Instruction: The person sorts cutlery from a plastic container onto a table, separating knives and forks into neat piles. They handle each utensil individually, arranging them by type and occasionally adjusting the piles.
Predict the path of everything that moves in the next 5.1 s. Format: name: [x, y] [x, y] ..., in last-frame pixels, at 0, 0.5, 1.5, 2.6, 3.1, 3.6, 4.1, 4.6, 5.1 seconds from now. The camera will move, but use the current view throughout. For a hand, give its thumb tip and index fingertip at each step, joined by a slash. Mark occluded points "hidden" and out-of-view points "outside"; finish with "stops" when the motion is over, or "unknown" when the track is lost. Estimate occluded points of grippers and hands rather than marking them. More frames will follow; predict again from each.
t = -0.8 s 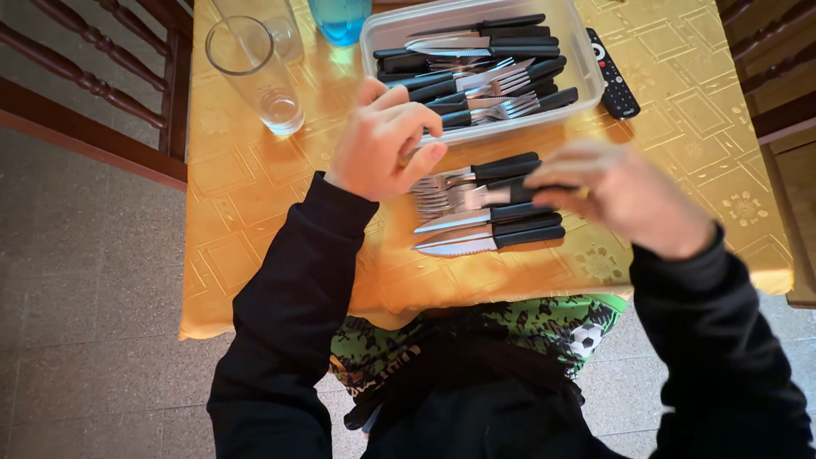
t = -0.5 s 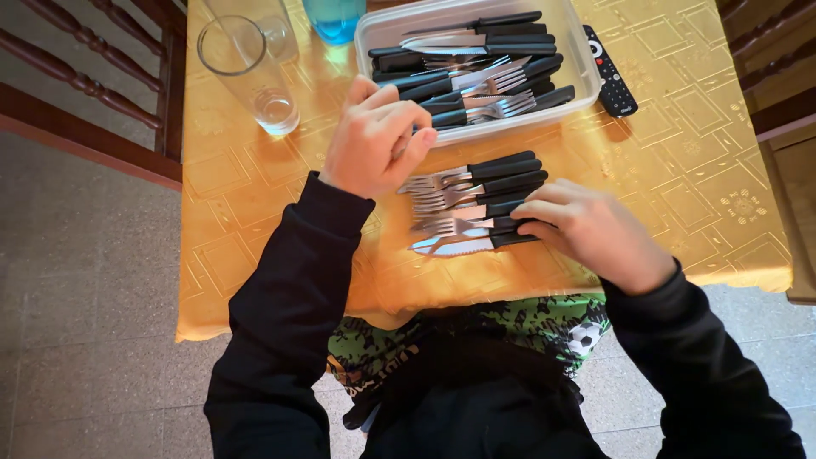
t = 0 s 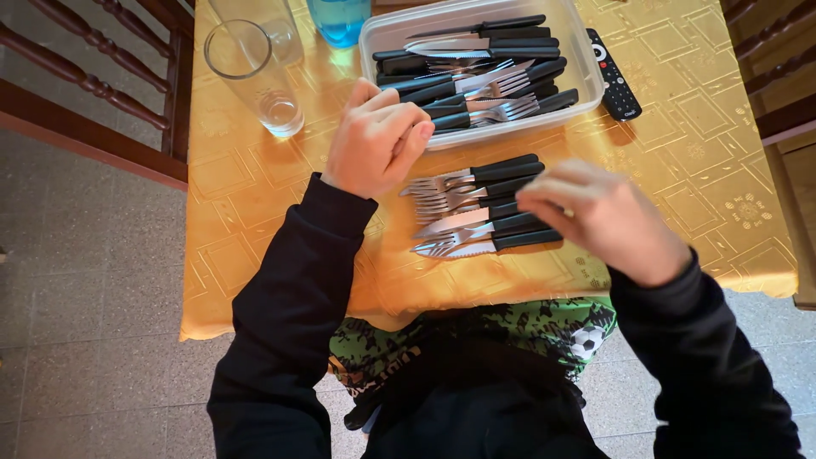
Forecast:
black-handled knife: hidden hidden [500, 132] [496, 237] stops
black-handled fork: hidden hidden hidden hidden hidden hidden [484, 50] [492, 133] [479, 211]
left hand: [427, 118]/[419, 139] [388, 98]/[397, 120] [452, 131]/[425, 137] [431, 102]/[413, 109] [426, 100]/[408, 110] [400, 92]/[394, 104] [404, 93]/[395, 70] [440, 127]/[416, 147] [415, 116]/[413, 132]
right hand: [525, 218]/[522, 202] [426, 122]/[424, 106] [544, 146]/[548, 122] [528, 243]/[524, 231] [530, 221]/[533, 203] [430, 115]/[417, 101] [489, 57]/[477, 39] [523, 139]/[528, 120] [505, 216]/[500, 193]

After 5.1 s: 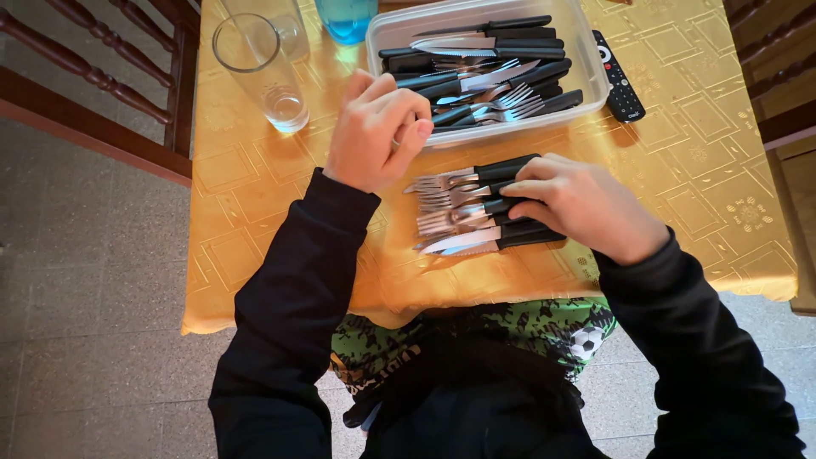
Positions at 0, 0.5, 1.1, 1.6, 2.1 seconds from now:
left hand: [425, 112]/[422, 128] [423, 107]/[420, 126] [413, 97]/[416, 119] [392, 87]/[400, 111] [388, 84]/[394, 109]
right hand: [510, 215]/[505, 192] [518, 226]/[508, 198] [533, 155]/[532, 148] [450, 104]/[436, 88] [454, 95]/[448, 87]

